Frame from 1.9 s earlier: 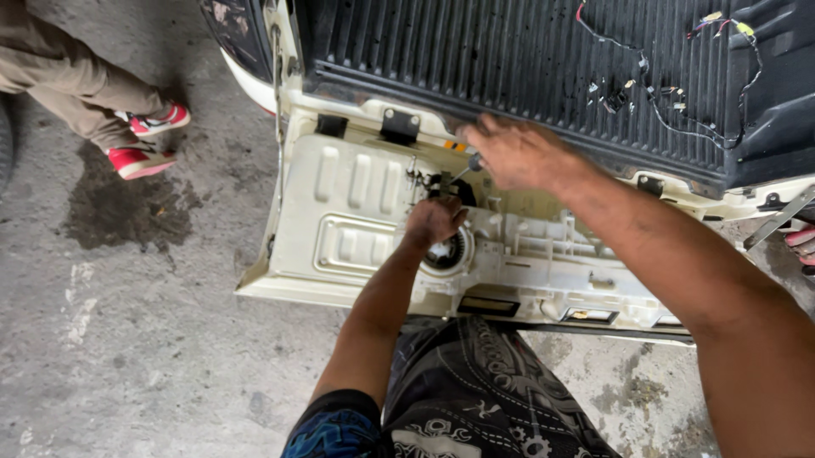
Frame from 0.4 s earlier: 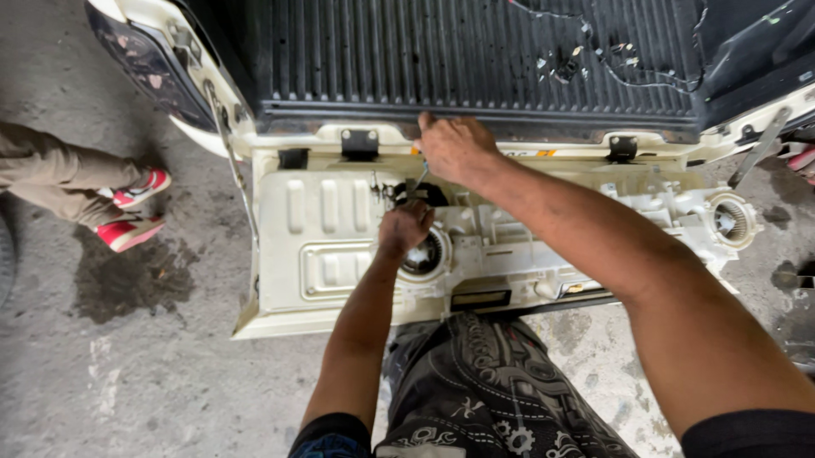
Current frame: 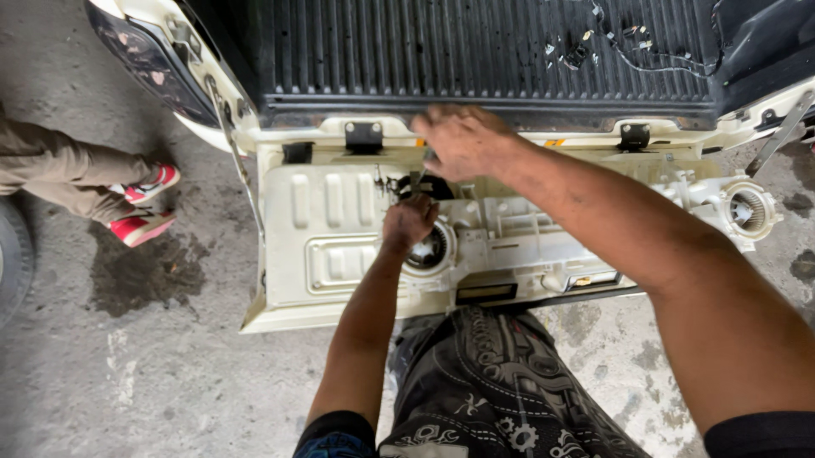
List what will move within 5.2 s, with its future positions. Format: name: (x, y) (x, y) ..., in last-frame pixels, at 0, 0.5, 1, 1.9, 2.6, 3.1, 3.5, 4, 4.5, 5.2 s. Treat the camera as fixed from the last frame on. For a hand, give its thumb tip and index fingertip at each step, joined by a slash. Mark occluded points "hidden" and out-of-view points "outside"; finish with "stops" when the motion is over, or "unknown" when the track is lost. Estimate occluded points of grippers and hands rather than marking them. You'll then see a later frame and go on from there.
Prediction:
long screwdriver with black and teal handle: (425, 162) (417, 179) (426, 163) (419, 168) (476, 161) (508, 158) (575, 182) (576, 186) (572, 188) (566, 189)
bunch of small metal screws: hidden hidden hidden hidden hidden (526, 73) (526, 73) hidden hidden (529, 56)
left hand: (437, 204)/(428, 206) (435, 203)/(425, 205) (434, 203)/(425, 204) (432, 204)/(424, 206) (427, 201)/(421, 202) (438, 181)/(433, 184) (509, 115)/(507, 112) (502, 97)/(498, 93) (503, 98)/(500, 94) (526, 52)/(533, 56)
right hand: (420, 146)/(433, 138) (420, 155)/(420, 144) (416, 145)/(445, 151) (422, 150)/(428, 149) (421, 173)/(422, 168) (543, 183)/(537, 176) (588, 210)/(590, 201) (596, 206)/(598, 197) (592, 212)/(594, 202) (578, 216)/(580, 205)

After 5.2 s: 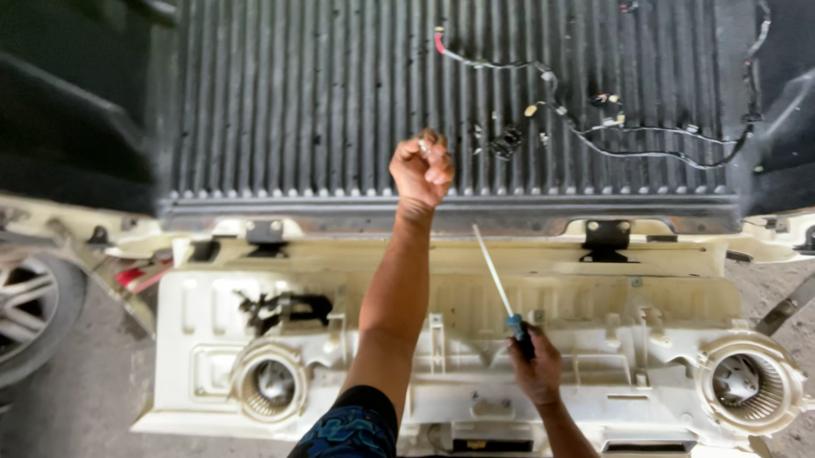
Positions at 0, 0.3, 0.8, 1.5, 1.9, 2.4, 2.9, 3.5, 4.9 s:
long screwdriver with black and teal handle: (504, 298) (494, 320) (427, 402) (445, 411) (419, 396) (367, 391) (320, 367) (303, 356) (284, 350)
bunch of small metal screws: (424, 146) (395, 245) (388, 326) (379, 344) (378, 338) (371, 333) hidden hidden hidden
left hand: (418, 143)/(426, 149) (387, 228)/(401, 228) (372, 336)/(384, 329) (362, 342)/(378, 343) (359, 334)/(371, 335) (352, 330)/(364, 329) (356, 329)/(370, 323) (355, 328)/(370, 323) (263, 353)/(265, 355)
right hand: (510, 339)/(519, 323) (503, 358)/(510, 342) (443, 455)/(451, 431) outside/(476, 449) (447, 448)/(441, 422) (392, 435)/(388, 405) (331, 408)/(335, 377) (311, 388)/(310, 361) (271, 344)/(290, 312)

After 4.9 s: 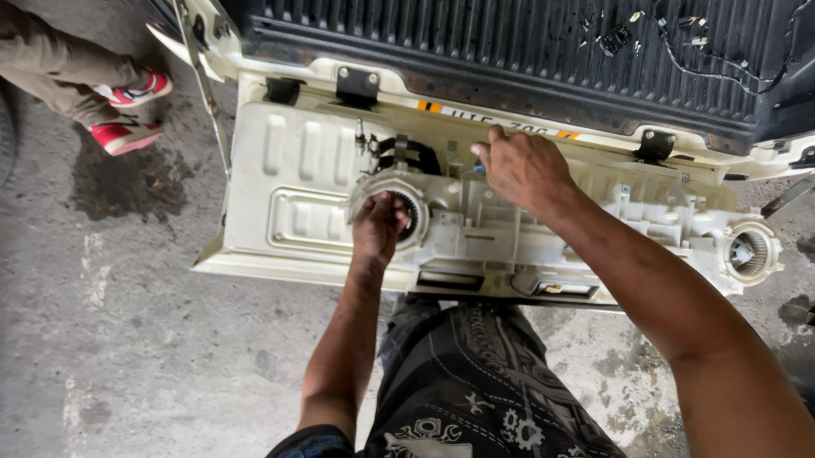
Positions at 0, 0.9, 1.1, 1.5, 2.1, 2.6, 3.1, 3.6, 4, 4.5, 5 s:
long screwdriver with black and teal handle: (481, 167) (472, 190) (475, 184) (479, 171) (484, 162) (491, 159) (496, 159) (489, 171) (506, 218) (520, 249) (517, 241)
left hand: (383, 195)/(388, 197) (368, 241)/(374, 240) (373, 248)/(379, 246) (370, 220)/(373, 221) (384, 183)/(395, 182) (395, 172)/(404, 173) (404, 157)/(413, 157) (419, 164)/(427, 161) (447, 183)/(452, 192) (443, 186)/(451, 195) (431, 189)/(441, 192)
right hand: (481, 155)/(492, 131) (472, 178)/(469, 131) (475, 171)/(476, 126) (483, 160)/(479, 122) (491, 154)/(511, 136) (499, 149)/(519, 139) (504, 156)/(522, 141) (489, 177)/(510, 182) (527, 241)/(532, 235) (549, 277)/(554, 262) (553, 259)/(550, 258)

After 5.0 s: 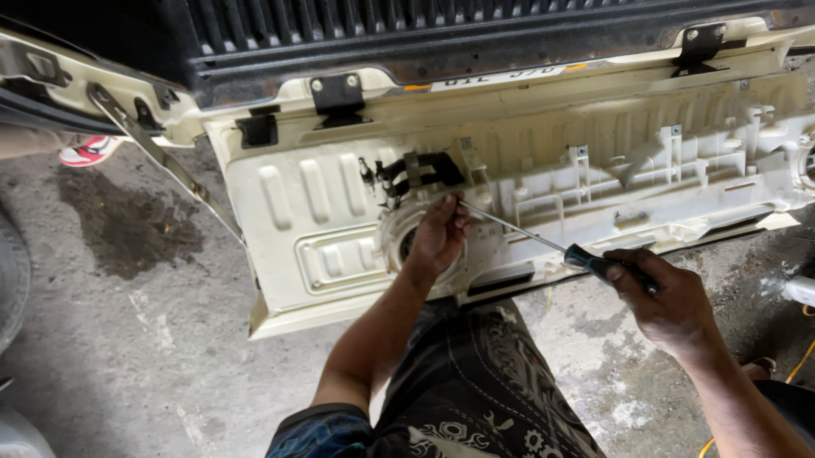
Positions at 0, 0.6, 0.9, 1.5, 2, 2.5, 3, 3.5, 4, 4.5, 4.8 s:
long screwdriver with black and teal handle: (565, 252) (507, 215) (500, 209) (476, 190) (456, 208) (449, 229) (448, 223) stops
left hand: (448, 195)/(460, 196) (449, 198)/(465, 196) (451, 198)/(467, 196) (465, 204)/(457, 182) (455, 194)/(455, 186) (442, 191)/(442, 181) (443, 181)/(441, 175) (444, 181)/(442, 172) (443, 183)/(442, 175) stops
right hand: (614, 274)/(607, 265) (524, 235)/(537, 226) (512, 231)/(531, 220) (471, 198)/(486, 166) (455, 203)/(488, 189) (457, 228)/(481, 209) (476, 223)/(478, 194) (446, 228)/(472, 182) (440, 219)/(469, 207) (447, 219)/(474, 210) (438, 216)/(478, 214)

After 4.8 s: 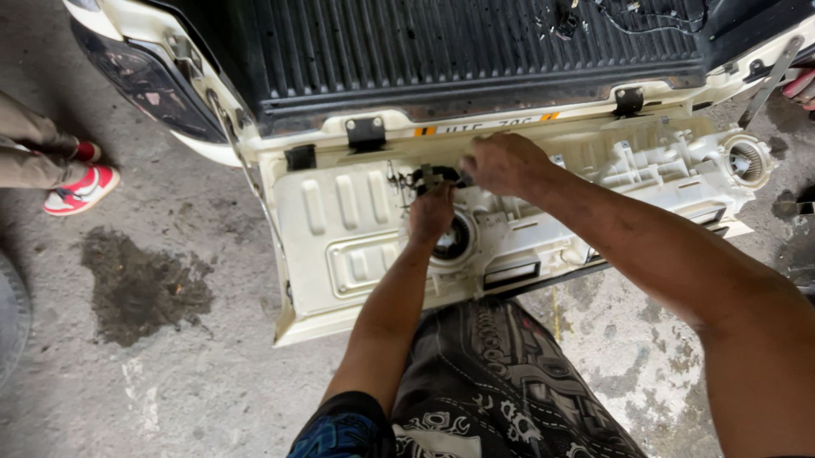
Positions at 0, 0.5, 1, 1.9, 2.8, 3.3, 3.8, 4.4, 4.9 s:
long screwdriver with black and teal handle: (465, 177) (459, 178) (511, 164) (554, 240) (554, 211) (536, 199) (516, 195) (510, 194) (507, 206)
left hand: (453, 190)/(450, 186) (452, 190)/(450, 187) (427, 189)/(432, 184) (459, 211)/(465, 217) (487, 225)/(498, 225) (486, 224)/(497, 224) (482, 224)/(497, 228) (510, 201)/(512, 177) (515, 217)/(510, 198)
right hand: (462, 166)/(488, 168) (462, 183)/(471, 164) (526, 162)/(543, 164) (610, 246)/(601, 246) (585, 237)/(576, 213) (565, 221)/(553, 199) (550, 208)/(516, 192) (519, 199)/(527, 182) (520, 205)/(534, 201)

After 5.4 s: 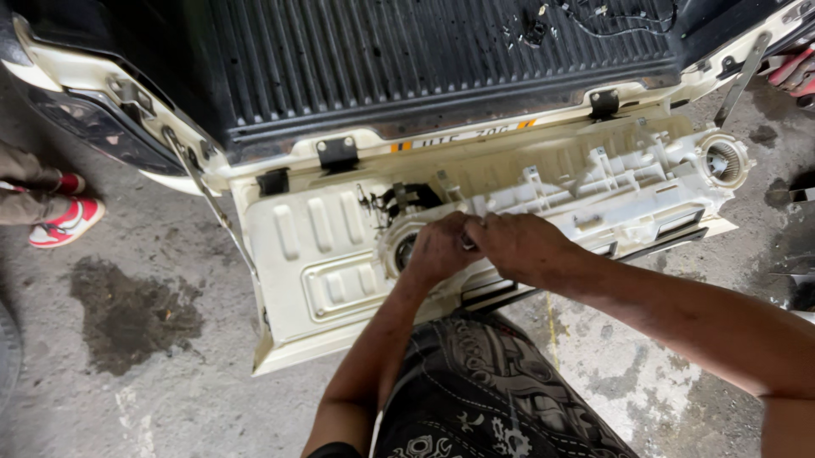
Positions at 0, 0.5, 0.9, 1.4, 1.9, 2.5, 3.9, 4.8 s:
long screwdriver with black and teal handle: (470, 238) (472, 238) (475, 239) (472, 238) (468, 236) (472, 236) (615, 259) (568, 204)
left hand: (485, 241)/(480, 223) (484, 242)/(476, 230) (485, 245)/(475, 232) (483, 244)/(472, 231) (406, 235)/(414, 230) (406, 223)/(410, 222) (503, 215)/(516, 221) (503, 200)/(513, 196)
right hand: (475, 235)/(489, 224) (485, 244)/(496, 224) (484, 241)/(506, 241) (466, 232)/(483, 236) (475, 228)/(488, 231) (484, 244)/(492, 228) (657, 281)/(649, 268) (585, 223)/(590, 211)

